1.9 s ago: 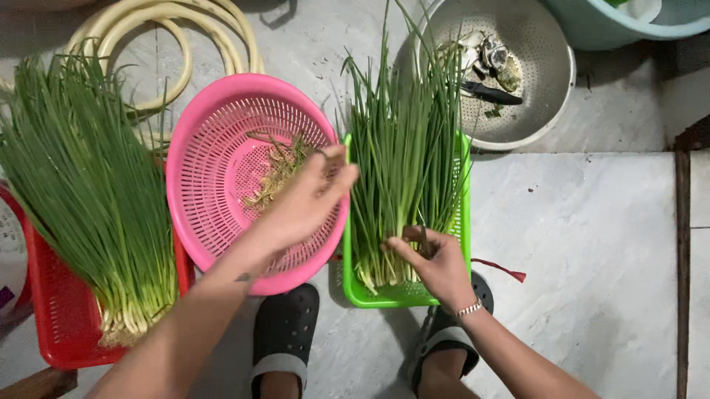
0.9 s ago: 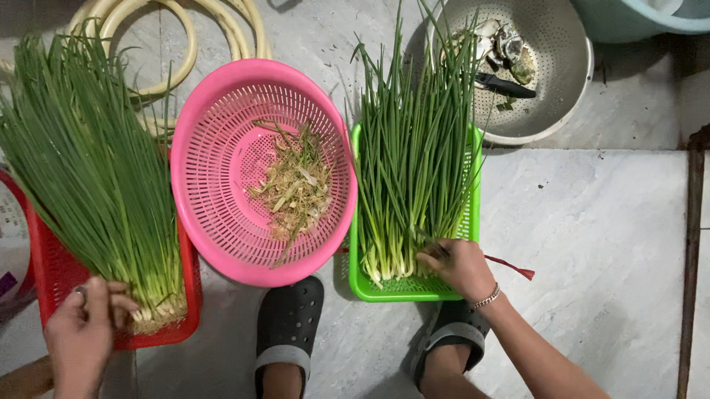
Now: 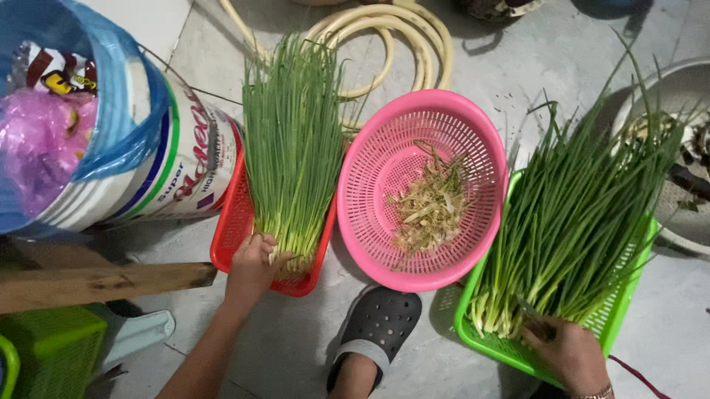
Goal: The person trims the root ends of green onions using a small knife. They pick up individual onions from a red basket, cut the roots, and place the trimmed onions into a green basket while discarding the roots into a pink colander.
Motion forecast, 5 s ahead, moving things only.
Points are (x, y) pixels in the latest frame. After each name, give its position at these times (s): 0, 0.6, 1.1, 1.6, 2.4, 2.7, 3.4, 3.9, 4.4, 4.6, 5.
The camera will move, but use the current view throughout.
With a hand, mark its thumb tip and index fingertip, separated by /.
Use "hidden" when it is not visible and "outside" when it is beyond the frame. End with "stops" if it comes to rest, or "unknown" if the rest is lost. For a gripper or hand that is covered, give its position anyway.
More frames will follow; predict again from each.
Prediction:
small knife: (534, 317) (559, 310) (488, 297) (478, 284) (491, 271) (476, 257) hidden hidden (474, 230) (481, 219) (495, 218)
single green onion: hidden hidden (321, 166) (358, 213) (368, 251) (369, 253) (347, 254) (343, 252) (346, 249) (350, 246) (357, 241)
left hand: (289, 256)/(272, 248) (293, 259)/(278, 250) (347, 250)/(354, 238) (444, 252)/(428, 241) (460, 256)/(446, 257) (452, 252)/(438, 250) (423, 244)/(421, 248) (420, 246)/(423, 253) (410, 228)/(422, 241) (419, 229)/(422, 242) (423, 239)/(422, 225)
right hand: (523, 333)/(533, 331) (536, 320)/(540, 322) (473, 311)/(473, 309) (491, 316)/(470, 251) (492, 272)/(460, 245) (476, 265)/(462, 262) (445, 261)/(437, 250) (445, 261)/(441, 259) (455, 226)/(437, 225) (439, 237)/(442, 234) (449, 231)/(454, 233)

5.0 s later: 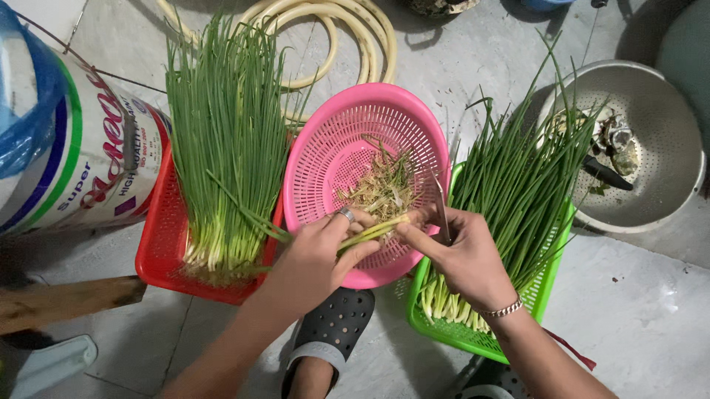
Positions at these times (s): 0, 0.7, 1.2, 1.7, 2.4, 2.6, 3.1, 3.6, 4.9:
small knife: (442, 213) (439, 222) (432, 253) (409, 250) (407, 245) (406, 241) (446, 216) (419, 237) (414, 249)
single green onion: (305, 244) (305, 237) (311, 239) (325, 260) (330, 267) (333, 269) (336, 268) (334, 269) (304, 256)
left hand: (374, 238)/(372, 224) (368, 235)/(364, 225) (363, 236)/(353, 233) (384, 244)/(378, 238) (388, 250)/(395, 232) (390, 252)/(395, 233) (388, 255)/(396, 243) (387, 252)/(393, 246) (378, 249)/(383, 234)
right hand: (399, 228)/(404, 229) (402, 243)/(406, 237) (406, 267)/(411, 241) (412, 269)/(418, 212) (415, 263)/(406, 218) (414, 262)/(404, 222) (449, 233)/(436, 196) (419, 256)/(417, 204) (422, 269)/(407, 221)

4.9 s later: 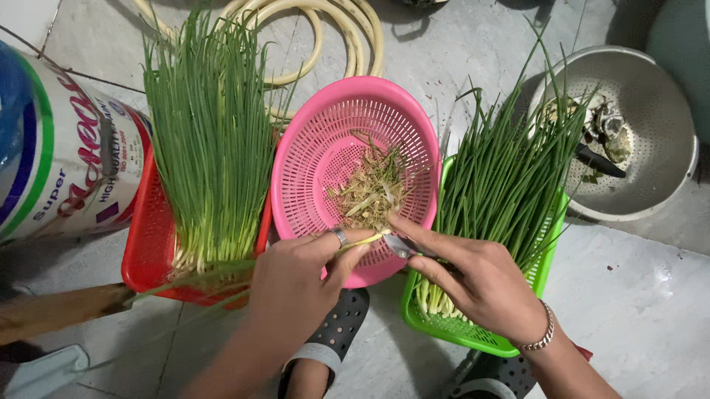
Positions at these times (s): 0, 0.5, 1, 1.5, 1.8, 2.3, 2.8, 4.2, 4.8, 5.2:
small knife: (402, 247) (399, 248) (404, 235) (429, 222) (407, 231) (397, 236) (420, 215) (417, 219) (396, 245) (408, 229)
single green onion: (288, 258) (273, 240) (279, 239) (282, 242) (276, 248) (279, 246) (298, 261) (310, 266) stops
left hand: (365, 248)/(370, 232) (363, 249)/(368, 231) (355, 244)/(367, 230) (361, 249)/(372, 236) (347, 249)/(363, 237) (355, 254)/(367, 238) (356, 253)/(353, 241) (363, 245)/(364, 242) (372, 239)/(375, 247) (375, 241)/(377, 253)
right hand: (410, 267)/(393, 218) (410, 266)/(384, 229) (411, 248)/(389, 216) (428, 229)/(405, 202) (420, 248)/(405, 202) (404, 251)/(383, 220) (426, 230)/(412, 197) (423, 238)/(407, 196) (397, 259)/(411, 191) (406, 251)/(405, 198)

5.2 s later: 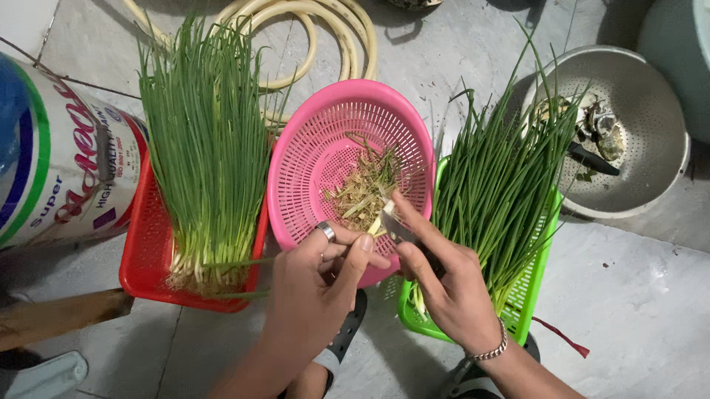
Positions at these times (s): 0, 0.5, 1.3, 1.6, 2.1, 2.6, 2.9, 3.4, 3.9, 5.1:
small knife: (401, 231) (397, 234) (408, 219) (416, 211) (394, 234) (426, 193) (421, 197) (394, 225) (405, 212) (392, 211)
left hand: (368, 242)/(370, 254) (365, 240)/(370, 254) (361, 239)/(369, 256) (356, 237)/(363, 254) (357, 237)/(364, 254) (353, 239)/(363, 261) (347, 234)/(356, 252) (348, 233)/(358, 251) (346, 233)/(357, 251) (344, 217)/(367, 241)
right hand: (399, 252)/(397, 199) (397, 256)/(402, 200) (413, 239)/(404, 200) (422, 236)/(417, 183) (398, 249)/(389, 209) (431, 213)/(419, 175) (417, 217)/(407, 172) (396, 241)/(389, 191) (412, 229)/(391, 193) (397, 224)/(383, 168)

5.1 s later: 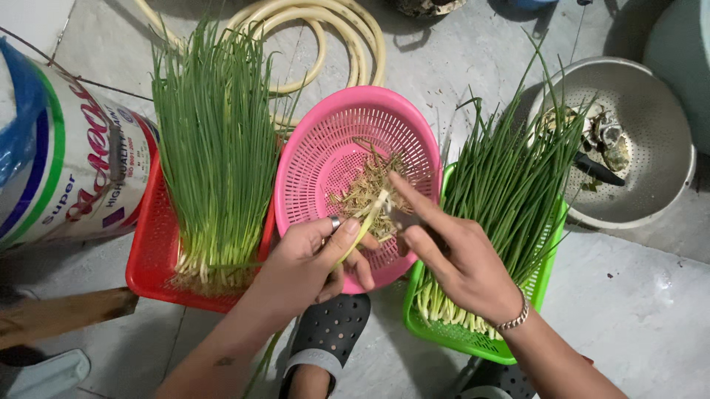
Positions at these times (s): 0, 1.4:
small knife: (406, 221) (440, 180)
left hand: (358, 225)/(379, 248) (361, 232)/(367, 236)
right hand: (411, 233)/(398, 178) (403, 194)/(389, 193)

